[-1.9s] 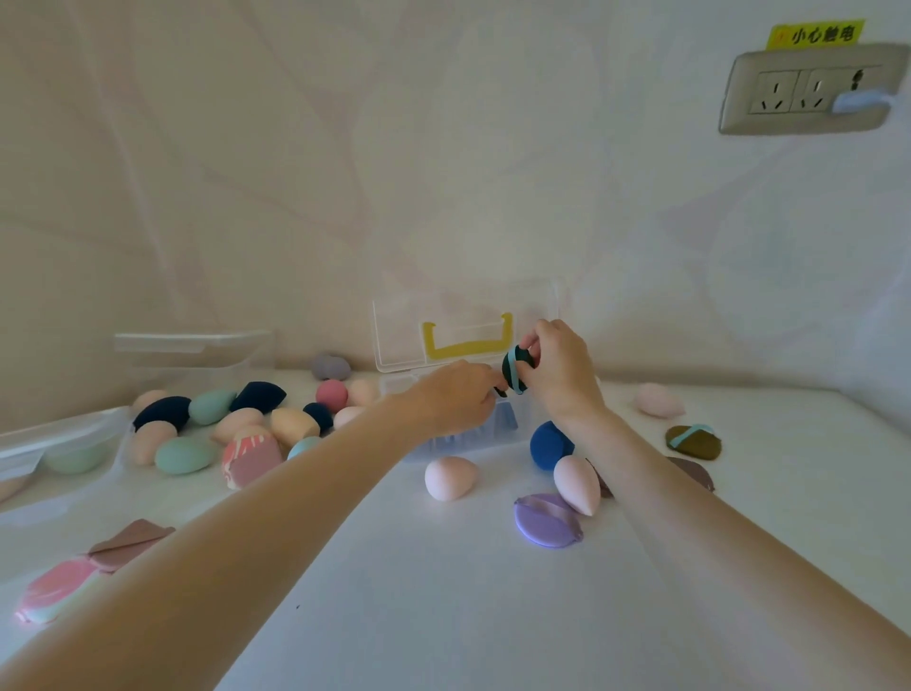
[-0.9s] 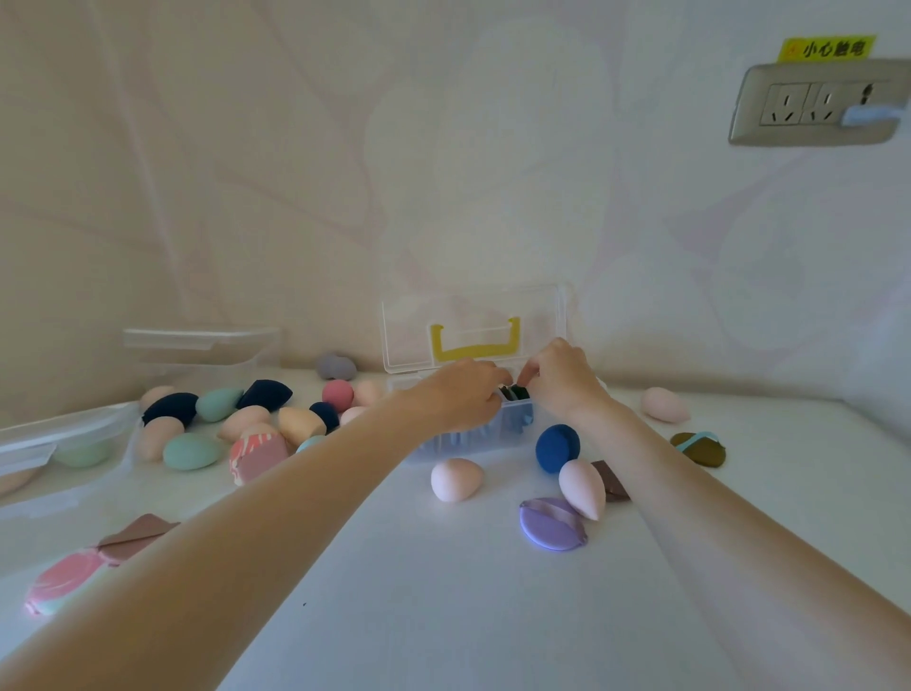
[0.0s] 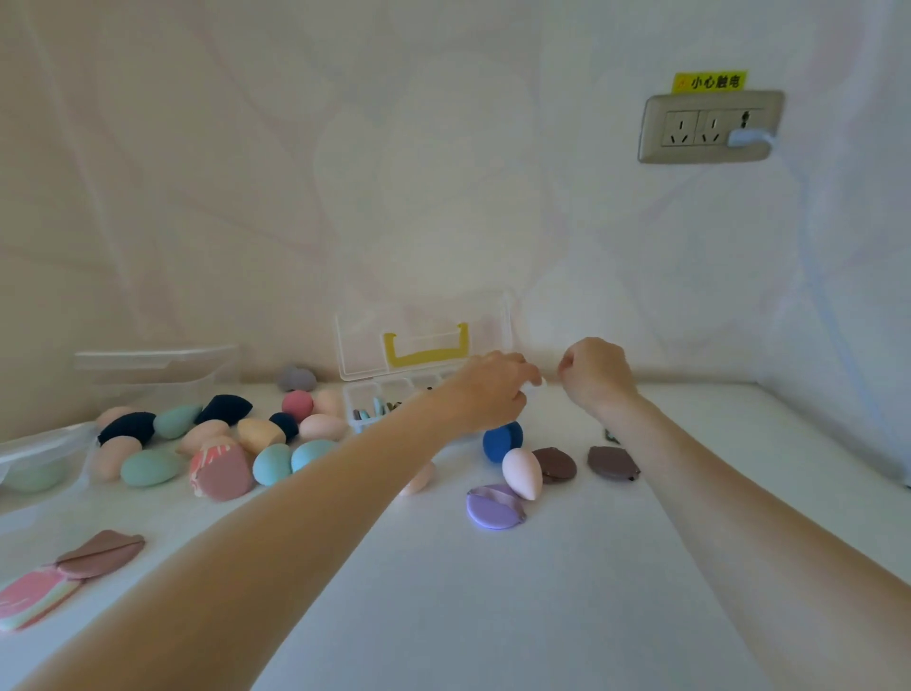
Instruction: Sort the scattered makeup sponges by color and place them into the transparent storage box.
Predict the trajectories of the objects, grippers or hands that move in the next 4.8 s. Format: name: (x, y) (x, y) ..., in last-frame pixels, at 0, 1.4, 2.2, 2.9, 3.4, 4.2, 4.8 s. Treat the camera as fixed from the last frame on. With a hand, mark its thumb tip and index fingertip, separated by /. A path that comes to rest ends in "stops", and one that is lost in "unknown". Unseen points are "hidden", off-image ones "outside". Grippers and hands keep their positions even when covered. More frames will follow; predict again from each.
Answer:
olive puff with blue ribbon: (612, 433) (486, 384) (492, 387) (497, 390) hidden hidden hidden
brown powder puff: (552, 464) (552, 464) (552, 464) (544, 376) (516, 358) (495, 382) hidden
left hand: (510, 385)/(536, 377) (437, 389)/(462, 376) (474, 395)/(505, 379) (488, 399)/(502, 385) (493, 414)/(511, 378) (484, 411)/(491, 377) (512, 401)/(524, 377)
right hand: (577, 365)/(565, 378) (498, 372)/(491, 372) (552, 414)/(544, 422) (549, 361)/(533, 356) (527, 349)/(527, 339) (508, 371)/(496, 383) (574, 401)/(563, 401)

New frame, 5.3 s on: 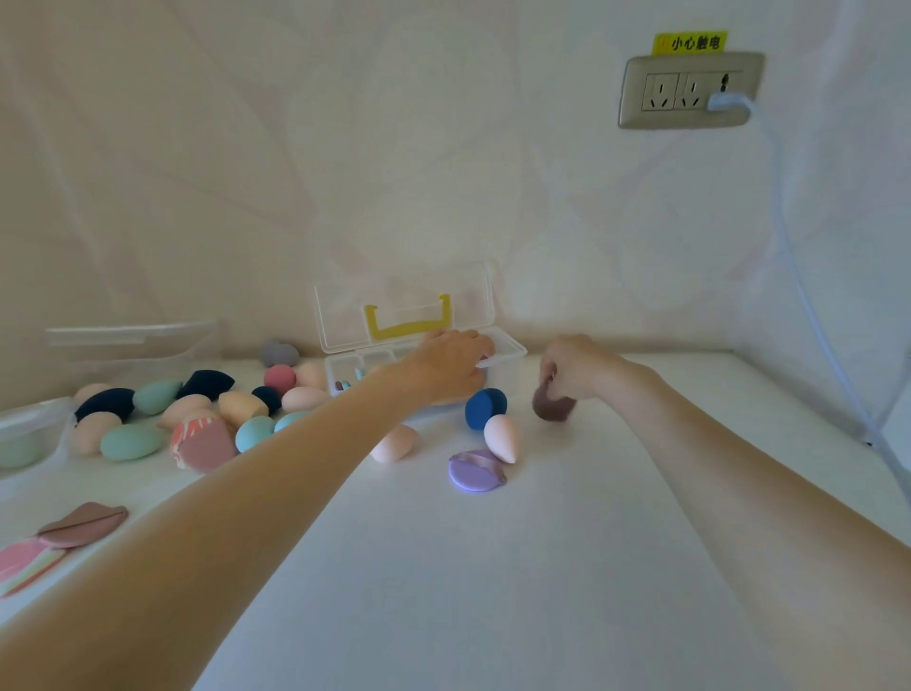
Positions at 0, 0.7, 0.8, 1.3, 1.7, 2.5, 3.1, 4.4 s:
brown powder puff: (554, 400) (499, 322) (496, 319) (485, 320) (472, 345) (469, 355) hidden hidden
purple powder puff: (477, 472) (477, 472) (477, 472) (477, 472) (477, 472) (479, 467) (457, 410) (485, 394)
left hand: (474, 363)/(488, 348) (470, 354)/(488, 351) (477, 365)/(488, 350) (463, 377)/(470, 351) (460, 377)/(466, 350) (424, 411)/(441, 375) (375, 410)/(385, 382) (463, 408)/(483, 370)
right hand: (555, 390)/(545, 388) (518, 313)/(518, 306) (513, 314)/(513, 306) (495, 317)/(496, 306) (480, 339)/(480, 341) (472, 457)/(450, 451) (473, 403)/(459, 408) (513, 352)/(508, 360)

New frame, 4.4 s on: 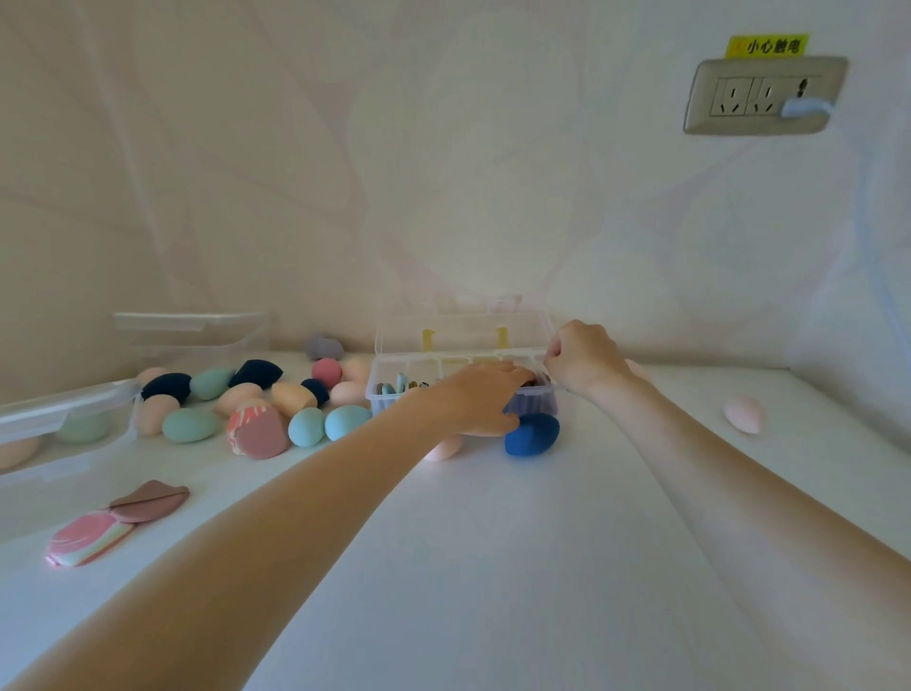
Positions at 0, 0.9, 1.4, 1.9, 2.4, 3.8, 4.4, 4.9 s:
dusty pink puff with ribbon: (148, 502) (205, 454) (237, 428) (557, 331) (558, 371) hidden hidden hidden
pink and white powder puff: (88, 537) (88, 537) (88, 537) (88, 537) (88, 537) (109, 553) (342, 404) (586, 337)
left hand: (513, 412)/(533, 375) (166, 502)/(162, 517) (219, 434)/(238, 429) (489, 386)/(505, 351) (529, 408)/(548, 372) (122, 543)/(192, 500) (348, 409)/(341, 366) (552, 401)/(575, 373)
right hand: (565, 358)/(563, 366) (227, 465)/(210, 458) (251, 431)/(236, 449) (568, 331)/(573, 309) (564, 358)/(563, 357) (173, 498)/(167, 510) (337, 393)/(348, 394) (601, 321)/(607, 320)

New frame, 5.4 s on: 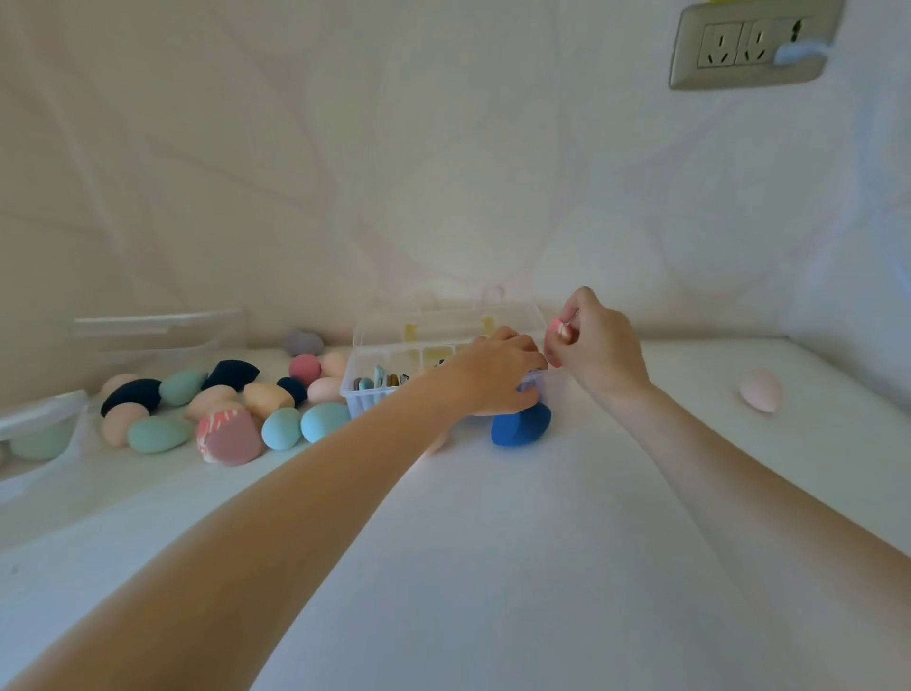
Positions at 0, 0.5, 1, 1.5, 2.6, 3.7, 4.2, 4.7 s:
pink and white powder puff: (557, 339) (556, 356) (552, 366) stops
rounded dusty rose puff: (233, 439) (233, 439) (233, 439) (225, 429) (413, 343) (372, 372) (383, 370) (388, 374)
left hand: (532, 382)/(548, 360) (528, 380)/(540, 345) (404, 363)/(415, 330) (205, 408)/(213, 387) (345, 390)/(401, 356) (337, 400)/(367, 373) (343, 399)/(370, 381) (347, 390)/(372, 365)
right hand: (561, 326)/(566, 323) (557, 344)/(558, 358) (419, 297)/(410, 310) (210, 443)/(203, 404) (424, 333)/(422, 319) (372, 368)/(368, 373) (373, 373)/(384, 363) (384, 358)/(383, 363)

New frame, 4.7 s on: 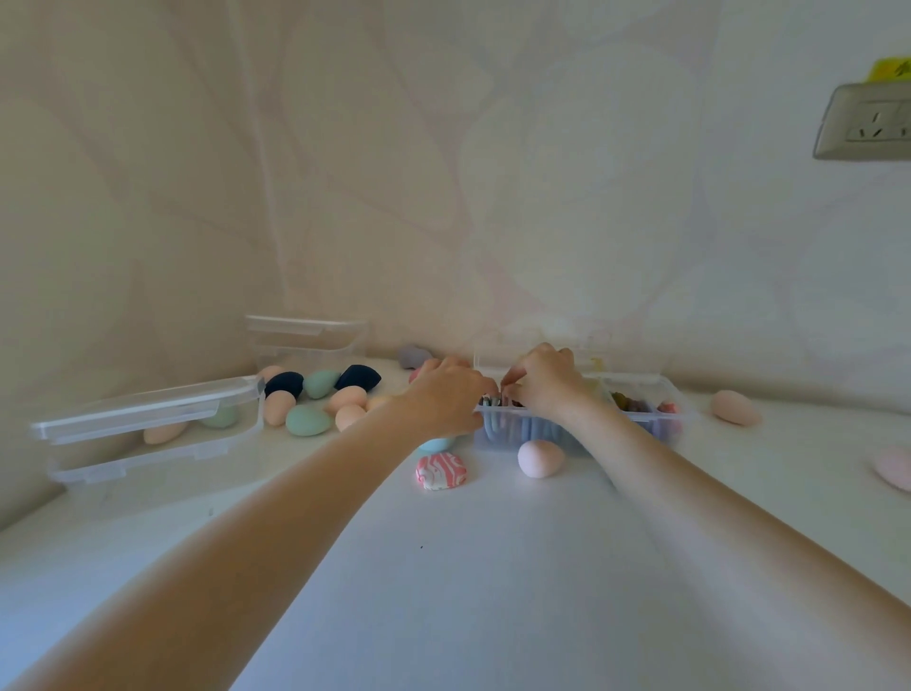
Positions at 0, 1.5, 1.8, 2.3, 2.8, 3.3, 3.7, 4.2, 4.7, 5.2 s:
pink and white striped puff: (440, 472) (440, 472) (440, 472) (440, 472) (446, 468) (474, 417) (593, 353) (568, 390) (570, 409) (574, 410)
left hand: (477, 405)/(496, 386) (488, 390)/(484, 390) (489, 395)/(482, 396) (491, 382)/(486, 387) (454, 385)/(467, 397) (456, 365)/(472, 369) (550, 385)/(573, 383) (544, 398)/(566, 394) (545, 398)/(562, 399) (563, 388)/(558, 389)
right hand: (507, 381)/(502, 386) (505, 397)/(507, 399) (503, 398)/(502, 400) (501, 402)/(522, 397) (446, 457)/(473, 457) (476, 410)/(464, 408) (594, 343)/(607, 325) (565, 377)/(571, 368) (564, 384)/(567, 391) (565, 385)/(571, 392)

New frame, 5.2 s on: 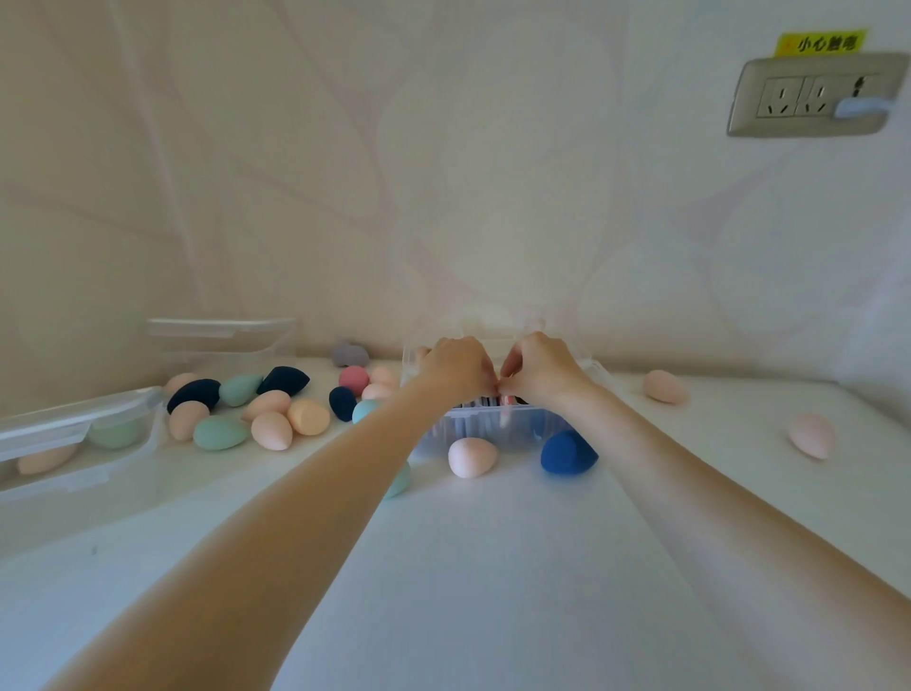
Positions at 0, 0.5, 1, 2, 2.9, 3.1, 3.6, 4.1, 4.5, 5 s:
left hand: (492, 380)/(489, 381) (504, 377)/(489, 356) (492, 383)/(482, 379) (464, 362)/(469, 373) (282, 432)/(301, 402) (290, 428)/(304, 403) (387, 370)/(396, 357) (409, 354)/(396, 356) (414, 314)/(392, 318) (429, 326)/(441, 334)
right hand: (491, 377)/(499, 384) (512, 371)/(504, 376) (502, 402)/(495, 405) (493, 363)/(490, 383) (330, 446)/(322, 422) (326, 434)/(318, 431) (455, 350)/(439, 348) (547, 345)/(570, 334) (587, 304)/(621, 305) (560, 319)/(562, 355)

